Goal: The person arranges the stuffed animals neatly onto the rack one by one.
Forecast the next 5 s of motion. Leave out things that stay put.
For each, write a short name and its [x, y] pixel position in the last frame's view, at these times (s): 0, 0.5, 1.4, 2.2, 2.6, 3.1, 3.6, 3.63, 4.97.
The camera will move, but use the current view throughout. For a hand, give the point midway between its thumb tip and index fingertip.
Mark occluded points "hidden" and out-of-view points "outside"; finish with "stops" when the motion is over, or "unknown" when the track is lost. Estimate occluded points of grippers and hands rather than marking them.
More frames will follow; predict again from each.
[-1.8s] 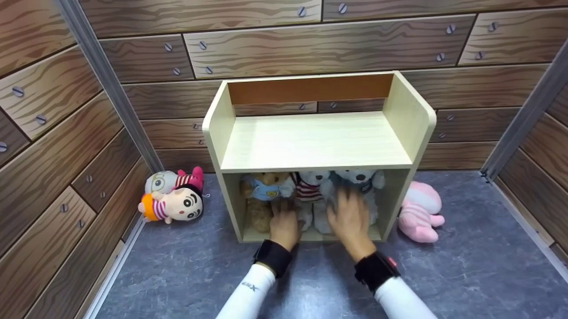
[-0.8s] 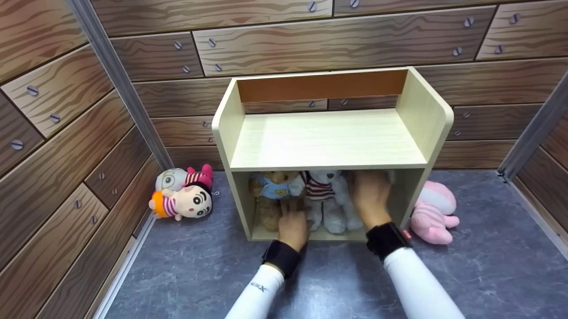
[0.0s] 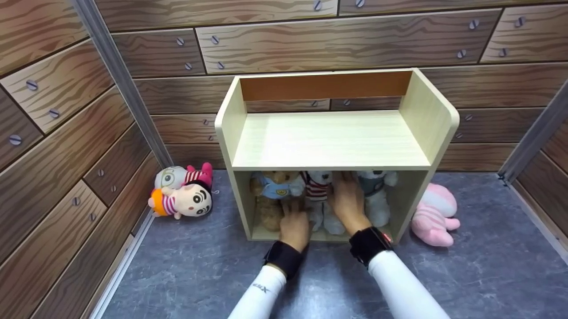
left hand: [319, 216] [311, 213] [307, 214] [296, 219] [285, 216] [304, 219] [320, 224] [322, 224] [341, 207]
right hand: [338, 179] [345, 184] [336, 192] [319, 223] [318, 229] [348, 223] [351, 222] [351, 222] [351, 211]

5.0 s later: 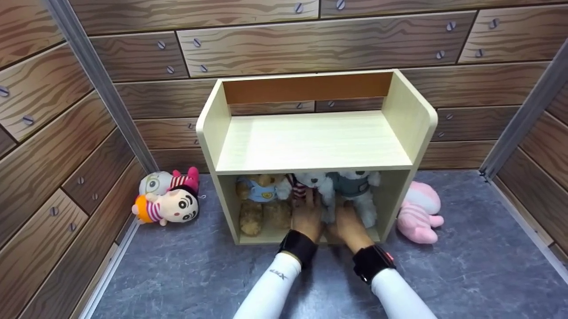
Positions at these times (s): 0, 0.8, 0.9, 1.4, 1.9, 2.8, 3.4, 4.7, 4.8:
boy doll with orange shorts: [169, 207] [169, 207] [169, 207] [169, 207] [169, 207] [177, 212] [180, 227] [252, 84] [253, 84]
left hand: [329, 208] [272, 217] [267, 216] [266, 222] [198, 220] [188, 217] [188, 235] [257, 101] [259, 97]
right hand: [339, 212] [352, 224] [357, 228] [404, 217] [412, 170] [416, 155] stops

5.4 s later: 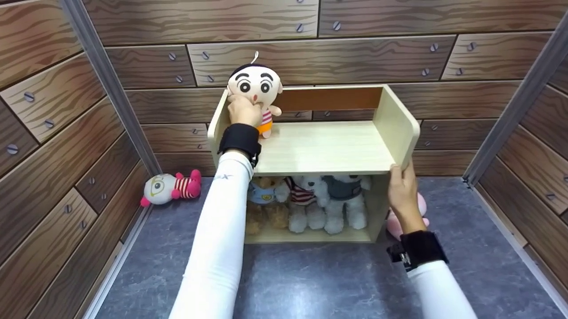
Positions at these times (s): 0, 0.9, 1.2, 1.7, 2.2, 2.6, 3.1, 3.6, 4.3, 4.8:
left hand: [259, 108] [257, 115] [252, 110] [244, 104] [247, 105] [257, 119] [260, 124] stops

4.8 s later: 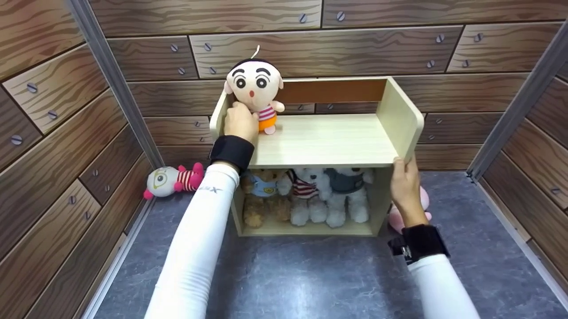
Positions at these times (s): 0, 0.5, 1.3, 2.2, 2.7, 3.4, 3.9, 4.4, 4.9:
pink frog plush: [423, 204] [423, 204] [409, 205] [407, 218] [431, 224] [389, 144] [322, 89] [308, 88] [310, 86]
left hand: [259, 117] [260, 125] [270, 173] [270, 174] [267, 174] [251, 175] stops
right hand: [405, 156] [404, 159] [408, 225] [411, 227] [435, 237] [403, 154] [331, 95] [319, 93] [323, 90]

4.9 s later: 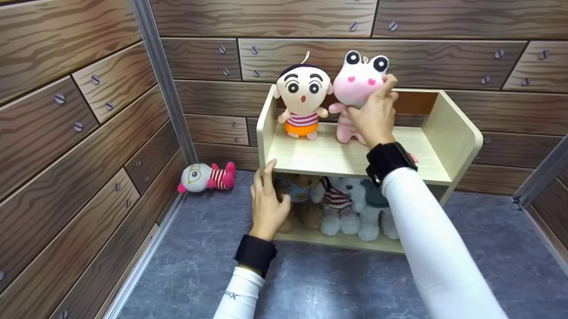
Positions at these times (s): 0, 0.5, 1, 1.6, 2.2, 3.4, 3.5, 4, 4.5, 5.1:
left hand: [288, 182] [288, 183] [287, 183] [287, 183] [286, 183] [248, 188] [244, 188] [243, 186] [230, 199] [231, 195]
right hand: [371, 100] [371, 99] [369, 98] [381, 102] [452, 137] [458, 175] stops

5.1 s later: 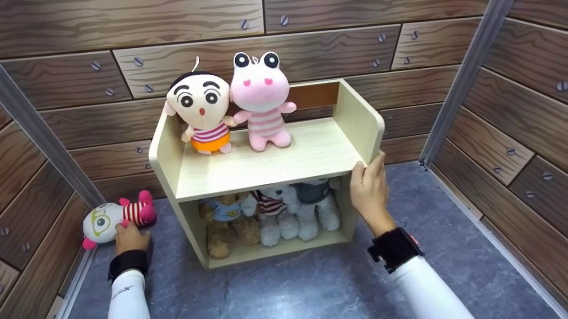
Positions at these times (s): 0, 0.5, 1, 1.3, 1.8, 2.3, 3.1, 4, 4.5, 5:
panda plush with yellow glasses: [118, 219] [126, 243] [126, 248] [128, 248] [125, 260] [104, 273] [334, 123] [331, 97] stops
left hand: [154, 232] [133, 244] [133, 241] [145, 240] [140, 253] [128, 266] [347, 132] [350, 115] [348, 113] [351, 133]

